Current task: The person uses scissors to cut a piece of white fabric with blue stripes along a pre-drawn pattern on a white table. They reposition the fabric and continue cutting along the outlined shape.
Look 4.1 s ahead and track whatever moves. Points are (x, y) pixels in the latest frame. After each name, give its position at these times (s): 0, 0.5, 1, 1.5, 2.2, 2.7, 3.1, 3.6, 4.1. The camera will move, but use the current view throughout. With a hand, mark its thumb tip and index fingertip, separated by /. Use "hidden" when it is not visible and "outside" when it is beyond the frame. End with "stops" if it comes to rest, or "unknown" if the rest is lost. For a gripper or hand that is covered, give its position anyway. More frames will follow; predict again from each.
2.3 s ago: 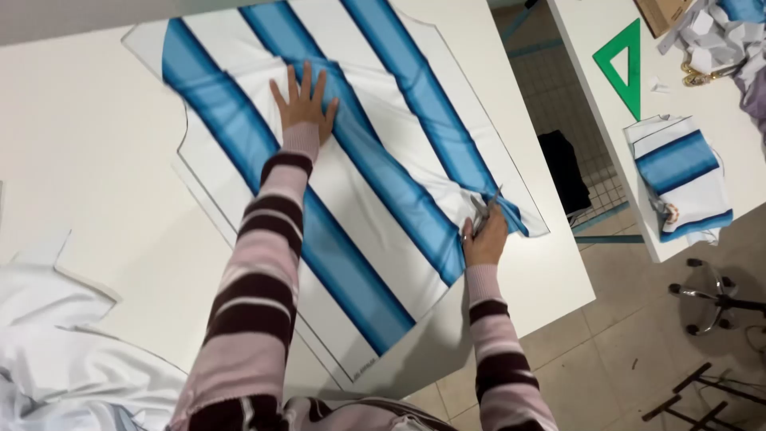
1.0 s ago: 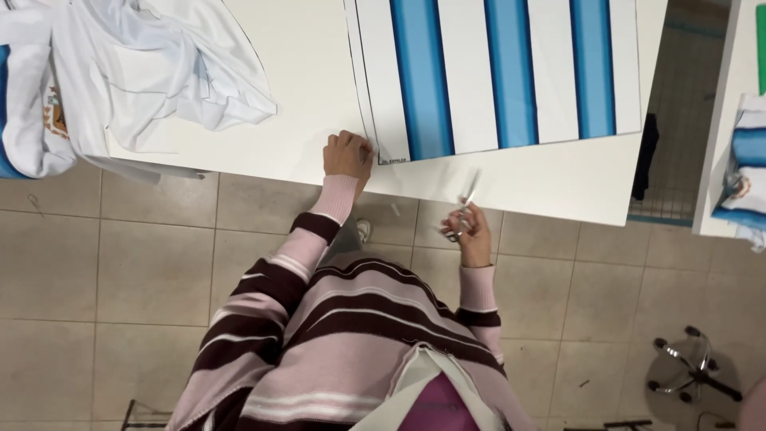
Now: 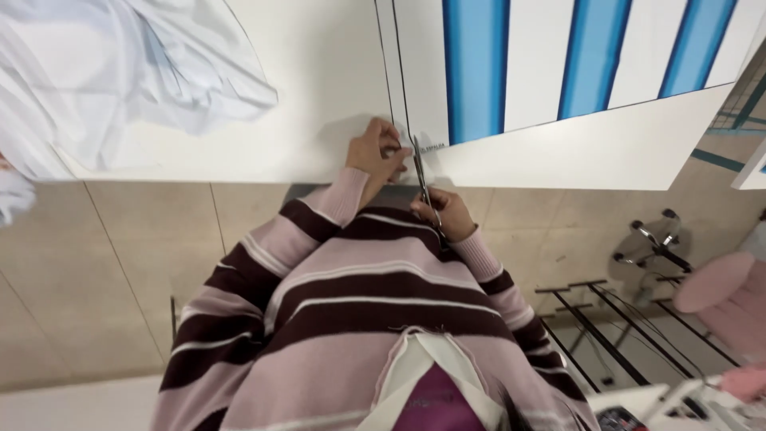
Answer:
blue and white striped fabric panel: (551, 60) (536, 73) (538, 73) (538, 77) (536, 74) (538, 71) (540, 69) stops
metal scissors: (424, 186) (425, 193) (426, 194) (425, 184) (424, 180) (425, 168) (427, 165) (427, 153) (425, 144)
narrow white fabric strip: (393, 78) (399, 95) (402, 94) (403, 96) stops
left hand: (410, 158)/(396, 145) (411, 160)/(394, 147) (411, 157)/(394, 144) (409, 161)/(393, 148) (407, 164)/(391, 151) (406, 167)/(391, 151) (407, 169)/(390, 157) (404, 171)/(391, 160) (403, 175)/(391, 162)
right hand: (415, 208)/(416, 211) (411, 215)/(421, 218) (412, 217)/(422, 221) (410, 200)/(417, 209) (410, 198)/(420, 210) (410, 186)/(417, 195) (412, 183)/(419, 193) (410, 171)/(420, 182) (411, 162)/(420, 177)

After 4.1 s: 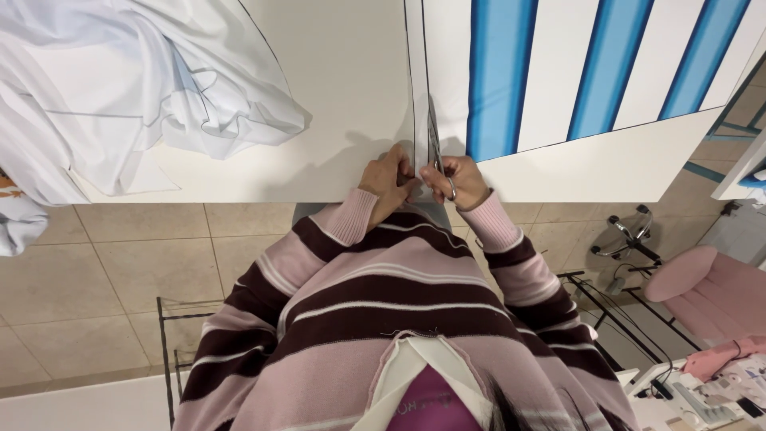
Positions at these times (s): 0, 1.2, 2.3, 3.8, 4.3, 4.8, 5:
blue and white striped fabric panel: (560, 72) (566, 65) (575, 63) (576, 61) (574, 91) (573, 76) (573, 76)
metal scissors: (436, 151) (437, 122) (440, 99) (528, 153) (521, 190) (429, 184) (420, 150)
narrow white fabric strip: (420, 102) (422, 100) (425, 98) (409, 67) (396, 87) (388, 73) (395, 69)
left hand: (413, 182)/(400, 169) (416, 185)/(401, 172) (418, 187)/(402, 174) (398, 106)/(396, 101) (355, 144)/(349, 123) (388, 95)/(381, 92) (395, 83)/(388, 74)
right hand: (422, 169)/(430, 184) (421, 141)/(427, 159) (420, 118)/(430, 137) (492, 161)/(552, 137) (486, 193)/(532, 177) (421, 197)/(420, 169) (413, 169)/(408, 161)

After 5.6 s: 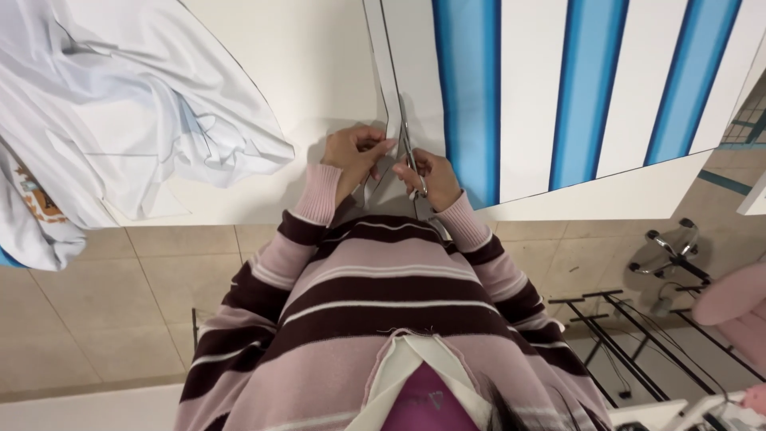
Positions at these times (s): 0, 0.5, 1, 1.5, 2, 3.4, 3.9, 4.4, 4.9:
metal scissors: (408, 148) (411, 149) (413, 146) (413, 134) (412, 132) (412, 102) (411, 92) (413, 88) (410, 66)
narrow white fabric strip: (391, 120) (390, 121) (390, 117) (391, 116) (390, 117) (391, 108) stops
right hand: (396, 169)/(401, 171) (396, 167)/(405, 171) (398, 164)/(407, 173) (395, 149)/(404, 160) (395, 151)/(405, 162) (394, 116)/(403, 133) (391, 103)/(403, 123) (393, 104)/(409, 124) (392, 79)/(404, 102)

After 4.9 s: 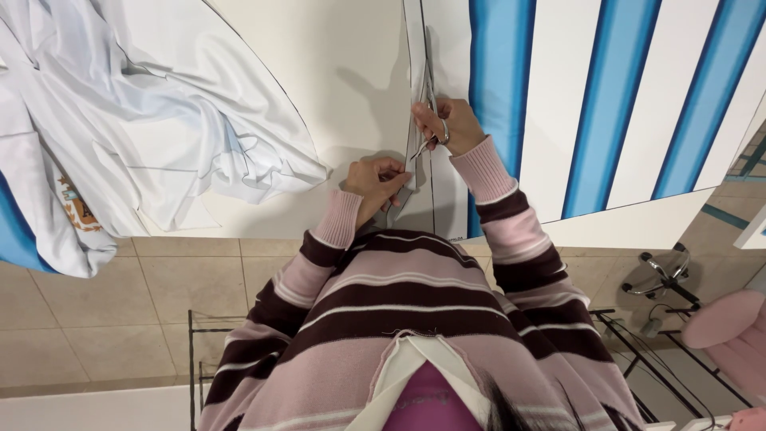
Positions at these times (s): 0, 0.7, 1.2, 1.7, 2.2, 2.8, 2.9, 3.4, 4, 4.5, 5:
blue and white striped fabric panel: (580, 108) (580, 108) (580, 108) (580, 108) (596, 104) (565, 111) (565, 112) (564, 125) stops
metal scissors: (431, 93) (434, 87) (434, 68) (435, 67) (595, 135) (582, 216) (590, 227) (421, 205) (410, 171) stops
narrow white fabric strip: (414, 129) (414, 126) (415, 126) (413, 126) (373, 30) (372, 120) (372, 136) (373, 155) (389, 150) stops
left hand: (410, 175)/(406, 178) (409, 175)/(407, 178) (410, 177)/(407, 179) (409, 172)/(407, 174) (358, 105)/(348, 61) (369, 176)/(364, 132) (370, 178)/(362, 141) (380, 156)/(372, 152) (391, 165)/(387, 159) stops
right hand: (414, 106)/(423, 126) (413, 99)/(431, 124) (415, 78)/(431, 107) (416, 81)/(427, 103) (559, 145)/(602, 126) (555, 220)/(596, 211) (563, 218)/(594, 213) (415, 223)/(416, 221) (395, 190)/(407, 192) stops

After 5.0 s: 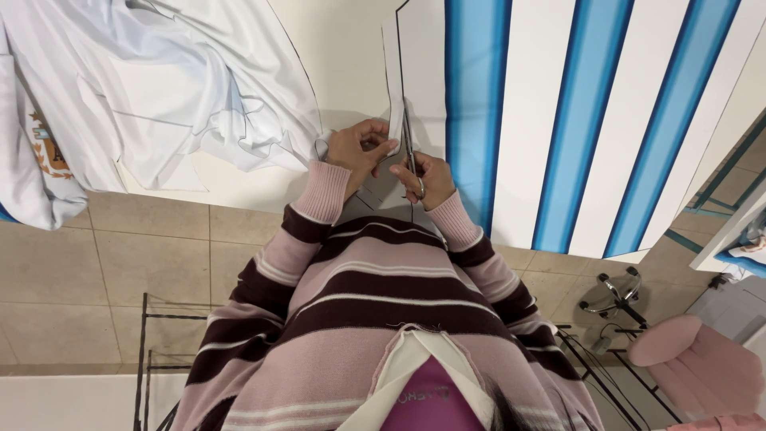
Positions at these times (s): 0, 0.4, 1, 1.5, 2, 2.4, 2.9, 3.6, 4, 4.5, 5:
metal scissors: (410, 151) (411, 143) (414, 140) (414, 137) (415, 138) (416, 126) (417, 119) (417, 100) (421, 100) (420, 89) (419, 85)
left hand: (395, 142)/(390, 136) (395, 145)/(389, 138) (393, 146)/(389, 141) (393, 146)/(389, 140) (394, 146)/(390, 141) (397, 148)/(391, 145) (395, 151)/(391, 147) (397, 153)/(393, 147) (401, 154)/(395, 147) (399, 157)/(395, 150) (402, 160)/(397, 153)
right hand: (391, 168)/(403, 176) (392, 157)/(399, 169) (395, 151)/(403, 168) (395, 153)/(402, 165) (394, 155)/(405, 167) (396, 142)/(405, 159) (395, 137)/(408, 155) (396, 115)/(409, 137) (397, 113)/(410, 135) (396, 97)/(407, 121) (395, 97)/(411, 121)

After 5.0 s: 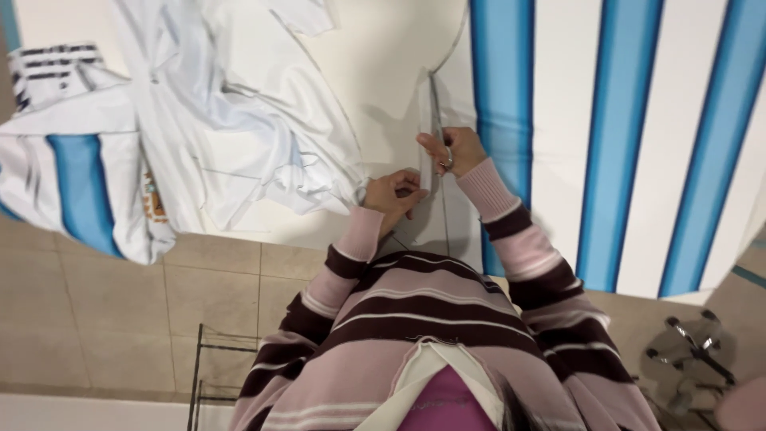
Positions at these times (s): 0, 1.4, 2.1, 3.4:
blue and white striped fabric panel: (598, 144) (598, 144) (598, 144) outside
metal scissors: (438, 127) (519, 207) outside outside
narrow white fabric strip: (425, 168) (319, 270) outside hidden
left hand: (427, 193)/(423, 186) (287, 309)/(281, 308) (152, 399)/(146, 400) (425, 31)/outside
right hand: (418, 138)/(435, 157) (532, 135)/(534, 140) (563, 185)/(580, 176) outside

